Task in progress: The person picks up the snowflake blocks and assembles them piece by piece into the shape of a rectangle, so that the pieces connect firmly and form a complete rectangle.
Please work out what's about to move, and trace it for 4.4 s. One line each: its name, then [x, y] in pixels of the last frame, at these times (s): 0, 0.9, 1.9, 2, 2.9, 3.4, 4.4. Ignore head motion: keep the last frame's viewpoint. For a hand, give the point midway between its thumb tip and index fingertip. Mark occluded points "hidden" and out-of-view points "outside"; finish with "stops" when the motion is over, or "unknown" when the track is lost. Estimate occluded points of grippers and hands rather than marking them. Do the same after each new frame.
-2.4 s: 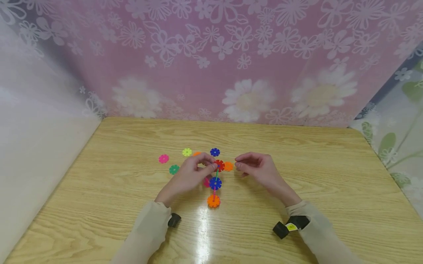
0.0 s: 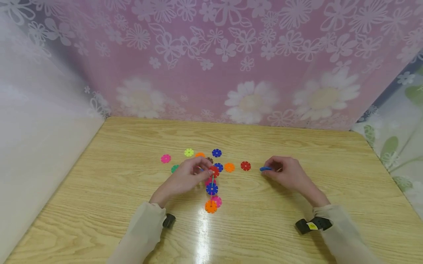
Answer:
light blue snowflake block: [266, 169] [243, 172] [230, 174] [230, 174] [227, 175] [226, 175] [223, 176]
left hand: [217, 171] [221, 172] [223, 172] [223, 172] [221, 173] [220, 175] [226, 179]
right hand: [267, 171] [248, 174] [235, 176] [235, 176] [235, 177] [234, 178] [230, 178]

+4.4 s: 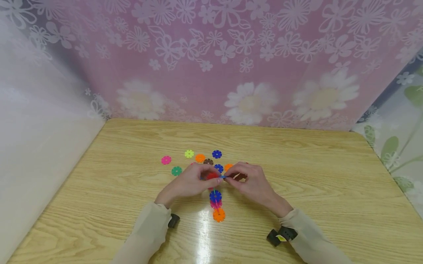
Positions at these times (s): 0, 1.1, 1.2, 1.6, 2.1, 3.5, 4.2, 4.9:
multicolored snowflake block chain: [215, 196] [215, 196] [215, 196] [216, 197] [216, 196] [220, 193] [224, 193] [225, 189]
light blue snowflake block: [223, 177] [221, 177] [221, 177] [222, 178] [222, 177] [226, 175] [229, 174] [230, 170]
red snowflake block: hidden [246, 166] [246, 166] [246, 167] [248, 167] [237, 175] [237, 173] [239, 169]
left hand: [226, 180] [227, 180] [227, 180] [228, 180] [228, 180] [233, 177] [230, 173] [227, 171]
right hand: [230, 179] [250, 167] [250, 168] [250, 168] [252, 168] [243, 173] [243, 171] [246, 168]

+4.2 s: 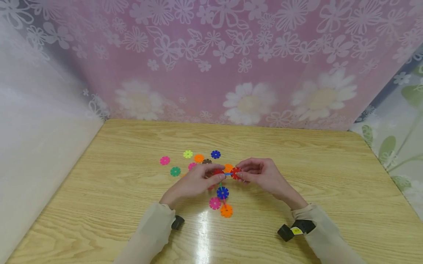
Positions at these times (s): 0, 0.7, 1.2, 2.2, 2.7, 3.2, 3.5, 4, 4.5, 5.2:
multicolored snowflake block chain: [223, 193] [224, 189] [225, 192] [234, 206] stops
light blue snowflake block: [227, 175] [229, 171] [229, 172] [218, 196] stops
red snowflake block: [236, 173] [238, 169] [235, 169] [219, 187] stops
orange snowflake block: [228, 168] [228, 168] [228, 168] [228, 168] [228, 169] [228, 169] [229, 169] [230, 170] [227, 171] [221, 177]
left hand: [229, 173] [226, 171] [226, 174] [221, 186] stops
right hand: [241, 172] [245, 168] [242, 167] [228, 182] [235, 171] [233, 169] [235, 171] [237, 172] [233, 169] [228, 174]

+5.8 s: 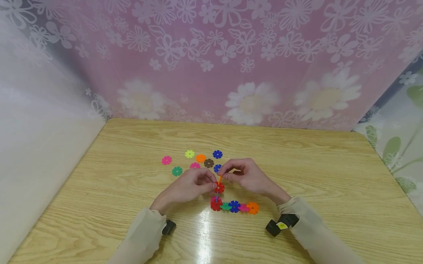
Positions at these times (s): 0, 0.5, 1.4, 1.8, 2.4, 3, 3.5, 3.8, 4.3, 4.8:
multicolored snowflake block chain: [235, 207] [234, 207] [234, 208] [234, 210] [236, 213] [235, 212] [235, 212] [235, 211] [234, 201] [227, 190]
light blue snowflake block: [217, 197] [217, 197] [217, 198] [216, 200] [217, 202] [217, 200] [218, 200] [218, 199] [218, 192] [223, 190]
left hand: [220, 185] [220, 185] [220, 186] [220, 188] [220, 193] [220, 191] [221, 191] [221, 191] [218, 194] [226, 189]
right hand: [226, 175] [224, 178] [224, 178] [224, 180] [223, 180] [225, 178] [228, 190] [228, 191] [229, 184] [233, 181]

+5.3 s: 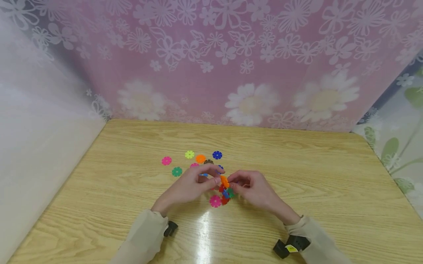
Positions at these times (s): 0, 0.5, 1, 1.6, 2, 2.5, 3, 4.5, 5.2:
multicolored snowflake block chain: [229, 193] [237, 191] [240, 187] [244, 185] stops
light blue snowflake block: [225, 194] [230, 195] [235, 194] [241, 192] [243, 193] [245, 191] [245, 191] [245, 190] hidden
red snowflake block: [223, 188] [224, 191] [228, 194] [231, 192] [232, 194] [234, 193] [234, 193] hidden hidden
orange snowflake block: [224, 181] [222, 183] [223, 186] [225, 188] stops
pink snowflake block: [215, 201] [215, 201] [215, 201] [215, 201] [212, 202] [214, 191] [216, 188] stops
left hand: [226, 178] [223, 183] [223, 188] [220, 203] [216, 203] [217, 190] [219, 186] [221, 187] [222, 190]
right hand: [233, 185] [226, 191] [229, 191] [233, 190] stops

